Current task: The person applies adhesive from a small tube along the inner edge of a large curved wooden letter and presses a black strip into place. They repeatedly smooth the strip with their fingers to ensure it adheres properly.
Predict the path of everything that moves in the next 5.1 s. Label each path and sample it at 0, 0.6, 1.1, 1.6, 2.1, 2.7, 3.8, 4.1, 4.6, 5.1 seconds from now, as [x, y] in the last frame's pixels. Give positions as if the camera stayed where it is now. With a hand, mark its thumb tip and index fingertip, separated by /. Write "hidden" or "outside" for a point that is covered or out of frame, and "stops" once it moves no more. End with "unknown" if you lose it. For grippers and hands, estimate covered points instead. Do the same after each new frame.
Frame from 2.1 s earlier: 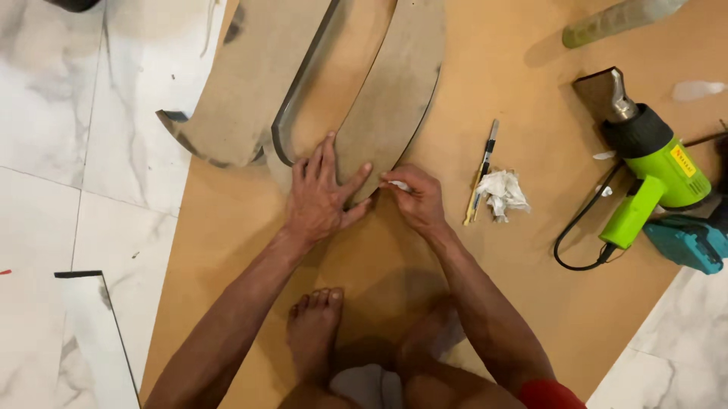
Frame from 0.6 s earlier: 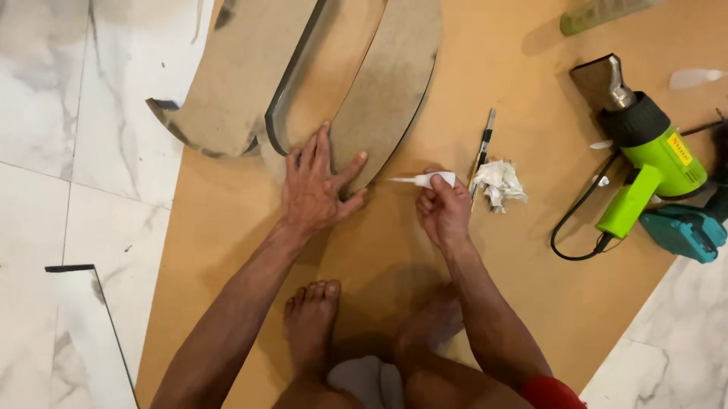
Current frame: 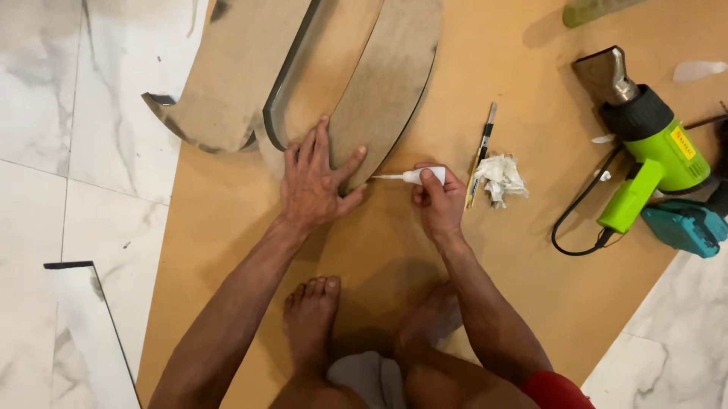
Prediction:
small white glue bottle: [424, 176] [425, 178] [425, 179] [428, 181] [448, 139] [451, 128] stops
left hand: [365, 184]/[368, 150] [365, 184]/[368, 151] [365, 185]/[368, 152] [364, 182]/[369, 149] [364, 186]/[365, 153] [362, 188]/[366, 155] [351, 201]/[355, 169] [352, 202]/[351, 165] [354, 195]/[314, 119] [353, 195]/[321, 117]
right hand: [424, 170]/[420, 167] [422, 172]/[420, 167] [421, 175]/[420, 167] [425, 175]/[423, 169] [438, 140]/[446, 125] [396, 180]/[396, 173] [370, 184]/[362, 162] stops

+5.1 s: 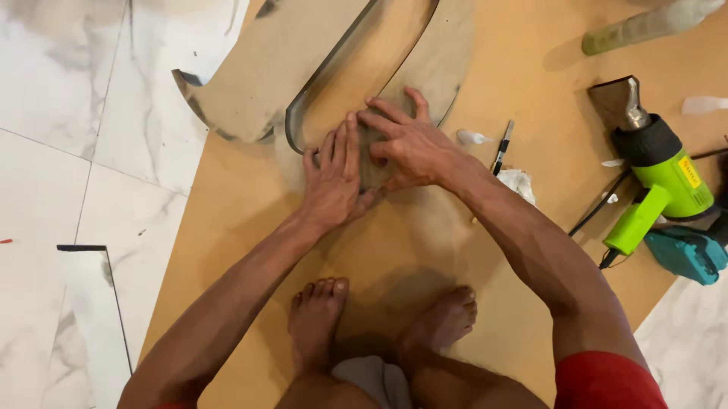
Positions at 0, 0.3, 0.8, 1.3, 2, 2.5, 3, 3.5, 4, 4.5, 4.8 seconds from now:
large curved wooden letter with black edge strip: [404, 98] [403, 97] [402, 97] [401, 98] [402, 99] [398, 107] [357, 146] stops
left hand: [373, 194]/[350, 115] [374, 193]/[354, 115] [374, 194]/[354, 114] [376, 195]/[354, 115] [376, 210]/[360, 125] [351, 204]/[361, 151] [324, 208]/[338, 158] [329, 203]/[341, 162] [340, 201]/[345, 166] [344, 206]/[345, 155] [322, 217]/[338, 164]
right hand: [389, 183]/[387, 161] [389, 183]/[388, 162] [389, 182]/[388, 164] [391, 183]/[387, 162] [390, 186]/[387, 164] [384, 185]/[381, 165] [373, 187]/[371, 163] stops

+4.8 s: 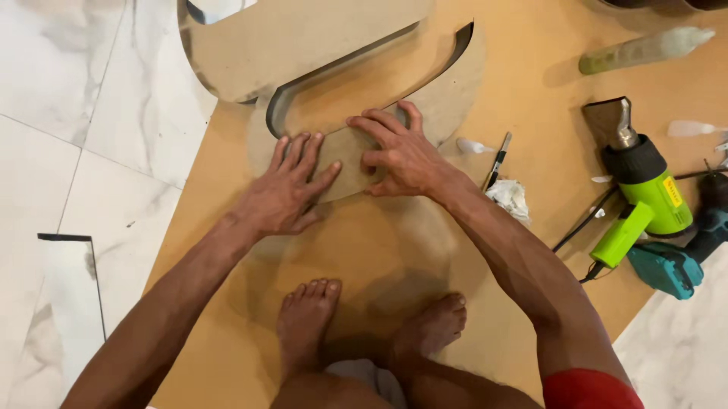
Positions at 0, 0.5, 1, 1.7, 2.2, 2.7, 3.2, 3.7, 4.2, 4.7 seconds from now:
small white glue bottle: [472, 147] [472, 147] [472, 147] [472, 147] [472, 147] [472, 147] [472, 147] [472, 147] [479, 142] [420, 202]
left hand: [321, 217]/[340, 166] [332, 202]/[343, 163] [331, 203]/[343, 164] [327, 207]/[343, 166] [328, 205]/[343, 164] [340, 204]/[344, 154] [345, 199]/[352, 167] stops
right hand: [368, 189]/[373, 168] [367, 189]/[373, 170] [367, 192]/[373, 171] [368, 192]/[373, 173] [369, 192]/[373, 172] [369, 191]/[375, 173] [369, 191]/[374, 171] [381, 186]/[389, 171] [463, 145]/[485, 130] [404, 206]/[409, 190]

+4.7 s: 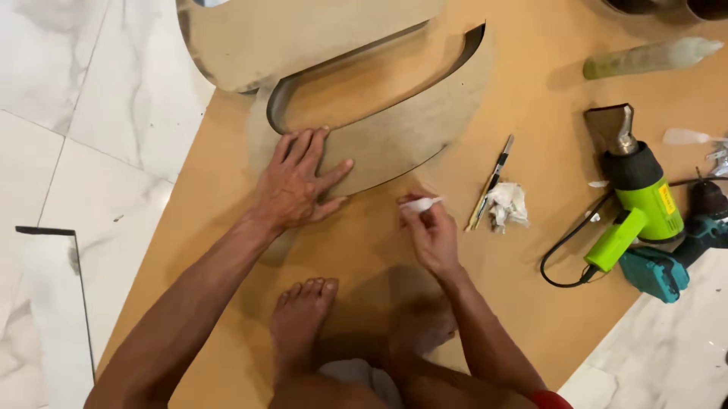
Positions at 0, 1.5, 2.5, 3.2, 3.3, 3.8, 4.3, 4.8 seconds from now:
small white glue bottle: [420, 204] [375, 180] [389, 178] [389, 188] [390, 184] [385, 186] [431, 144] [431, 127]
large curved wooden letter with black edge strip: [369, 151] [343, 197] [361, 200] [363, 203] [364, 203] [365, 204] [369, 204] [375, 204]
left hand: [346, 194]/[351, 166] [320, 236]/[330, 207] [358, 206]/[352, 172] [352, 236]/[357, 174] [351, 235]/[357, 173] [348, 238]/[357, 174] [349, 237]/[361, 177] [355, 240]/[371, 191]
right hand: [403, 208]/[409, 192] [364, 188]/[365, 171] [377, 183]/[380, 173] [378, 196]/[377, 177] [380, 193]/[380, 175] [375, 197]/[380, 181] [431, 149]/[428, 129] [425, 110]/[420, 122]

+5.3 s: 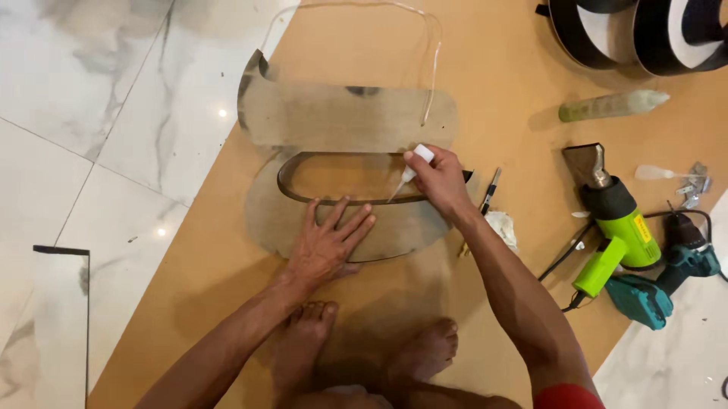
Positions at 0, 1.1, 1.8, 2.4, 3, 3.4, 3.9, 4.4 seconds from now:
small white glue bottle: [416, 162] [415, 164] [407, 190] [405, 189] [408, 192] [407, 205] [431, 198] [420, 217]
large curved wooden letter with black edge strip: [379, 231] [379, 232] [380, 233] [379, 233] [379, 234] [379, 233] [378, 230] [346, 212]
left hand: [357, 263]/[376, 216] [357, 261]/[376, 216] [357, 261]/[376, 217] [356, 260]/[376, 216] [356, 260]/[375, 218] [356, 264]/[375, 217] [355, 262]/[372, 219] [316, 246]/[350, 198]
right hand: [405, 153]/[408, 166] [403, 155]/[409, 169] [390, 206]/[397, 196] [390, 210]/[403, 199] [389, 207]/[404, 192] [401, 218]/[398, 219] [419, 203]/[425, 200] [409, 222]/[415, 217]

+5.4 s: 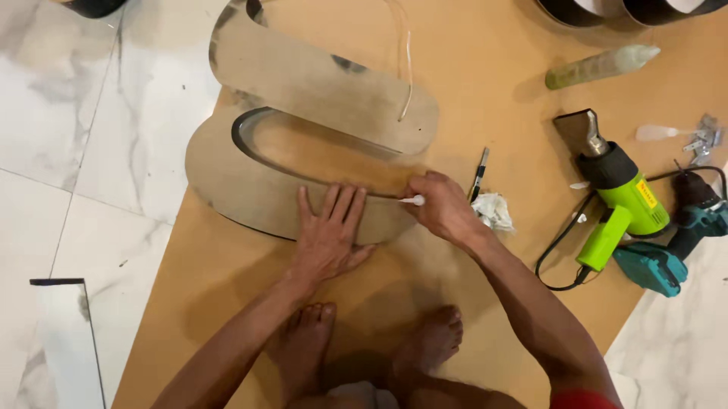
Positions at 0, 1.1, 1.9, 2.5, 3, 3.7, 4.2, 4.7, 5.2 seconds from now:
small white glue bottle: [416, 200] [489, 154] [461, 147] [461, 194] [467, 189] [478, 174] [457, 157] stops
left hand: [372, 245]/[365, 188] [381, 237]/[388, 194] [395, 236]/[389, 192] [396, 235]/[394, 193] [400, 233]/[402, 194] stops
right hand: [404, 205]/[405, 200] [464, 157]/[475, 150] [446, 149]/[453, 136] [434, 187]/[437, 180] [440, 181]/[436, 178] [466, 169]/[465, 165] [443, 159]/[453, 141] [452, 166]/[488, 139] [443, 182]/[430, 176]

